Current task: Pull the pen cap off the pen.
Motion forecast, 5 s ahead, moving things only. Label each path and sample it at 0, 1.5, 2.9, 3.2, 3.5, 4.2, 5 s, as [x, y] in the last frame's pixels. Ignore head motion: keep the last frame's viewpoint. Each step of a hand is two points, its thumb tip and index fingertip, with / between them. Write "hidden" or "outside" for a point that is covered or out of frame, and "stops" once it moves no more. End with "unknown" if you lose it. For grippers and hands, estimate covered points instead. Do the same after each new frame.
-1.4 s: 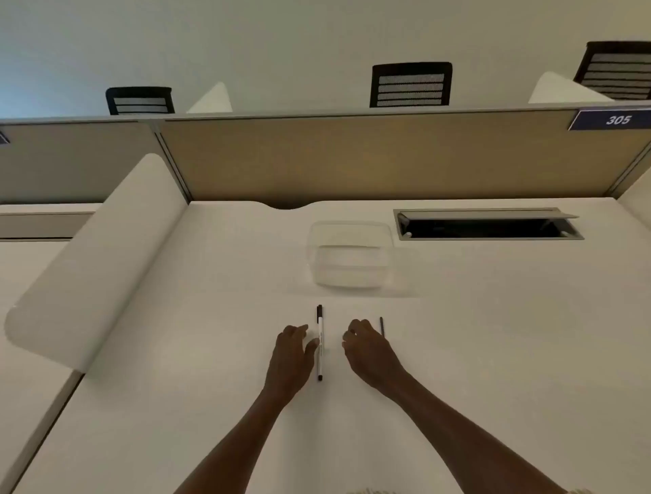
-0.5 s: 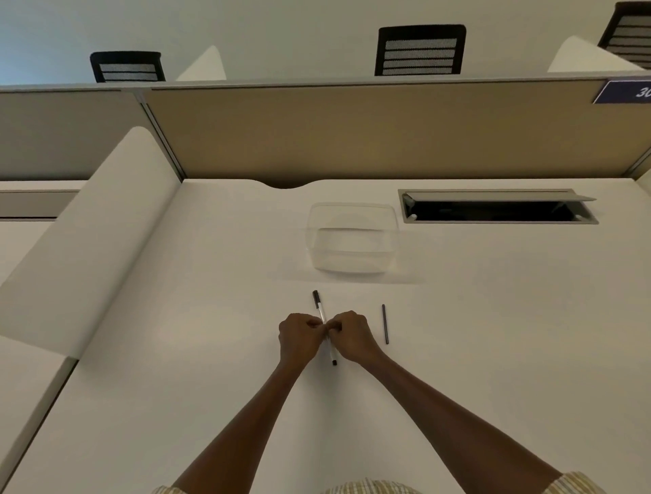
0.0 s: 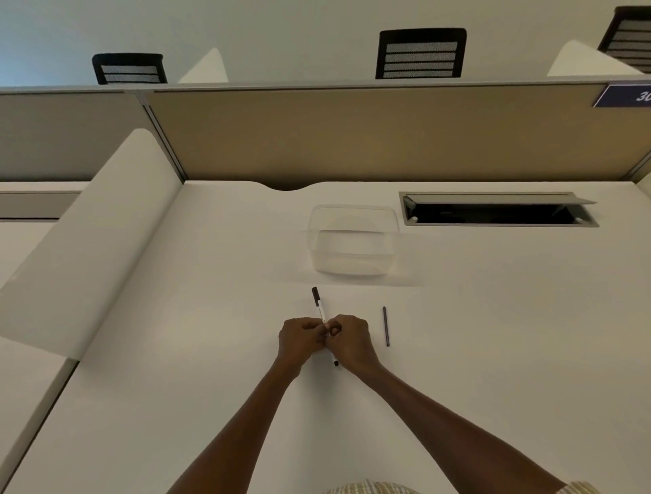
white pen with black top: [325, 324] [312, 274] [298, 275] [307, 258] [297, 258] [306, 244] [287, 241]
left hand: [330, 330]/[331, 334] [322, 289]/[329, 280] [320, 277]/[328, 271] [317, 264]/[332, 264] [316, 271]/[324, 264] [315, 253]/[330, 248] [307, 251]/[318, 242]
right hand: [331, 338]/[327, 338] [340, 306]/[336, 327] [353, 300]/[351, 307] [342, 283]/[325, 309] [338, 285]/[334, 307] [337, 271]/[322, 298] [336, 272]/[330, 290]

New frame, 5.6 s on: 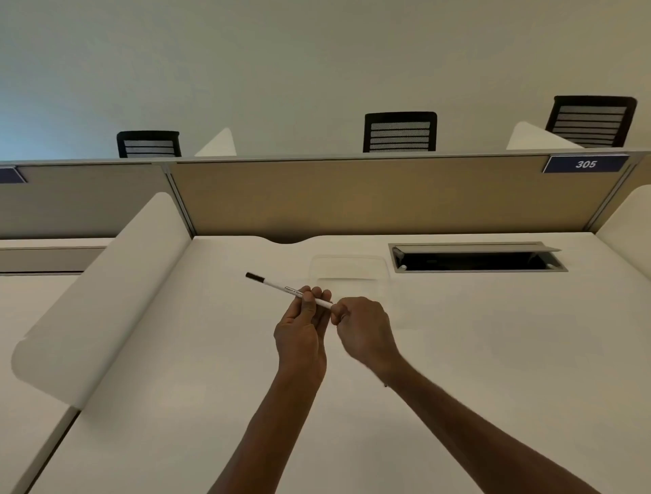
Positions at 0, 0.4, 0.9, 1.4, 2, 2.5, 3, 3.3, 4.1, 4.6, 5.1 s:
white pen with black top: [290, 290] [295, 280] [286, 286] [294, 280] [284, 286] [285, 278] [280, 295] [278, 294] [279, 295] [283, 299] [282, 302]
left hand: [310, 296]/[316, 288] [307, 284]/[316, 278] [306, 290]/[313, 283] [307, 285]/[317, 280] [300, 288]/[308, 281] [301, 286]/[310, 279] [301, 296]/[310, 295] [301, 293]/[308, 293] [295, 295]/[301, 290] [298, 299]/[305, 294] [299, 301]/[306, 297]
right hand: [340, 309]/[333, 323] [335, 289]/[321, 313] [335, 302]/[330, 315] [337, 290]/[322, 314] [324, 303]/[326, 303] [325, 299]/[323, 319] [329, 311]/[326, 314] [321, 311]/[325, 307] [332, 306]/[324, 319] [341, 296]/[333, 317] [340, 313]/[337, 308]

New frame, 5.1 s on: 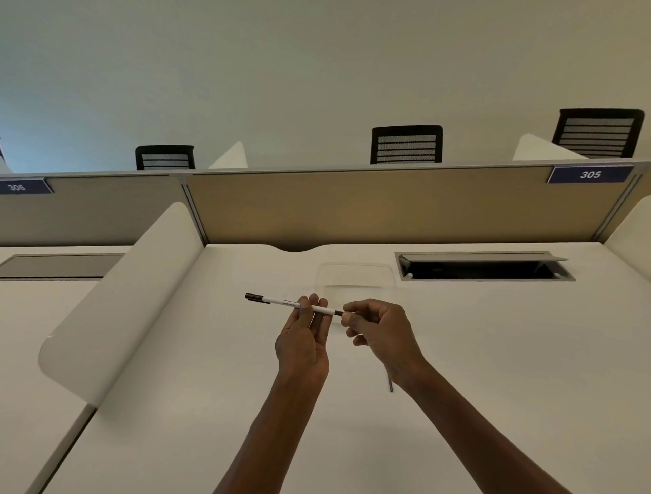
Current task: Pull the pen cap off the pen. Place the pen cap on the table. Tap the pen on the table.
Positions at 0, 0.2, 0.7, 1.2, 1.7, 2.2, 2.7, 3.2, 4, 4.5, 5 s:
white pen with black top: [291, 304] [293, 304] [295, 305] [294, 313] [293, 316] [291, 317] [287, 330] [294, 339] [299, 338] [327, 332] [350, 342]
short black pen end cap: [340, 314] [345, 315] [344, 314] [347, 317] [344, 316] [349, 316] [368, 343] [377, 364] [371, 372] stops
left hand: [307, 303]/[314, 299] [309, 303]/[315, 299] [311, 304]/[318, 301] [311, 311]/[318, 307] [310, 312]/[317, 309] [308, 313]/[314, 309] [306, 326]/[310, 322] [312, 335]/[318, 333] [318, 336]/[323, 335] [339, 332]/[348, 334] [358, 339]/[362, 345]
right hand: [346, 314]/[343, 310] [350, 303]/[344, 319] [349, 308]/[348, 310] [346, 320]/[345, 309] [351, 317]/[347, 312] [359, 320]/[357, 310] [375, 354]/[372, 354] [387, 370]/[383, 379] [374, 359]/[382, 376] [364, 313]/[363, 324] [345, 325]/[343, 327]

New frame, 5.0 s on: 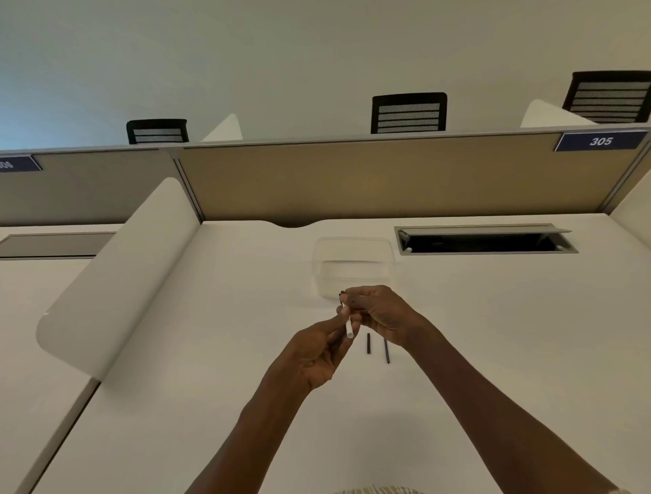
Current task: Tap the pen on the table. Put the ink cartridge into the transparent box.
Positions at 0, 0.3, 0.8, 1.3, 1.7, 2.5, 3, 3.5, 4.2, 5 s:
white pen with black top: [346, 316] [356, 306] [363, 307] [350, 297] [328, 320] [327, 300] [330, 292] [335, 290] [331, 287] [314, 290]
thin dark blue ink cartridge: hidden hidden hidden hidden hidden [319, 328] [331, 322] stops
left hand: [353, 312]/[358, 318] [340, 309]/[349, 322] [294, 346]/[274, 325] [287, 351]/[273, 330] [287, 350]/[273, 329] [287, 350]/[273, 329] [287, 350]/[273, 329] [287, 350]/[273, 329] [318, 311]/[313, 294] [318, 303]/[319, 294]
right hand: [341, 299]/[339, 301] [353, 293]/[352, 290] [368, 290]/[373, 286] [360, 285]/[377, 274] [329, 312]/[332, 298] [333, 291]/[339, 276] [336, 284]/[343, 269] [341, 283]/[347, 268] [335, 278]/[337, 256] [365, 281]/[364, 275]

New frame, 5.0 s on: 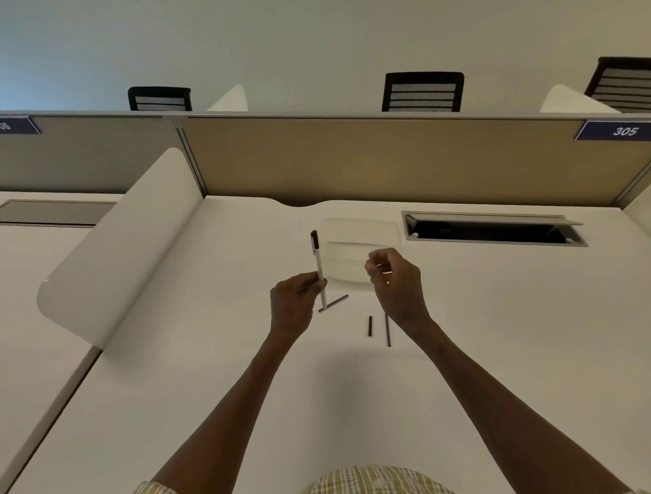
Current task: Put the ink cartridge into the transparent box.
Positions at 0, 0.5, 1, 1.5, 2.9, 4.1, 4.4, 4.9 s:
white pen with black top: [319, 270] [302, 276] [291, 278] [298, 274] [301, 272] [315, 275] [316, 279] [318, 282]
thin dark blue ink cartridge: [334, 304] [334, 304] [330, 306] [333, 289] [350, 246] [357, 250] stops
left hand: [323, 283]/[324, 274] [311, 287]/[310, 282] [298, 287]/[298, 284] [305, 283]/[306, 279] [308, 282]/[309, 275] [323, 286]/[328, 280] [322, 290]/[327, 284] [324, 293]/[330, 288]
right hand: [372, 264]/[371, 257] [351, 294]/[349, 298] [340, 296]/[342, 304] [345, 285]/[344, 289] [363, 243]/[361, 244] [392, 300]/[390, 306] [391, 321]/[398, 328] [386, 330]/[395, 332]

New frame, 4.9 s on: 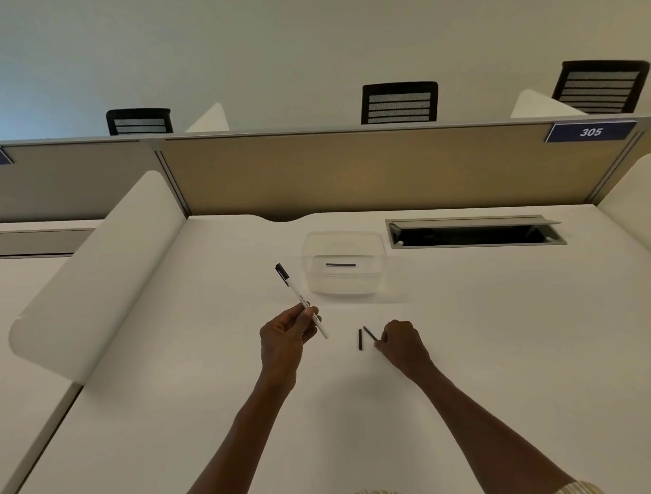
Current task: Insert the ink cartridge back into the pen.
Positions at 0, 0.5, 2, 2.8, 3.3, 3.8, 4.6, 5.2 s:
white pen with black top: [302, 300] [298, 299] [295, 304] [306, 310] [313, 319] [319, 322] [313, 321] [308, 319]
thin dark blue ink cartridge: [373, 337] [375, 329] [336, 317] hidden hidden hidden hidden hidden
left hand: [309, 311]/[315, 306] [304, 310]/[310, 304] [304, 307]/[310, 305] [314, 312]/[320, 311] [314, 315]/[313, 310] [324, 325]/[326, 310] [321, 325]/[322, 315] [315, 323]/[317, 309]
right hand: [377, 342]/[386, 344] [382, 338]/[386, 344] [341, 321]/[340, 322] [330, 315]/[332, 308] [340, 312]/[336, 307] [346, 307]/[344, 304] [352, 341]/[369, 344] [368, 338]/[371, 343]

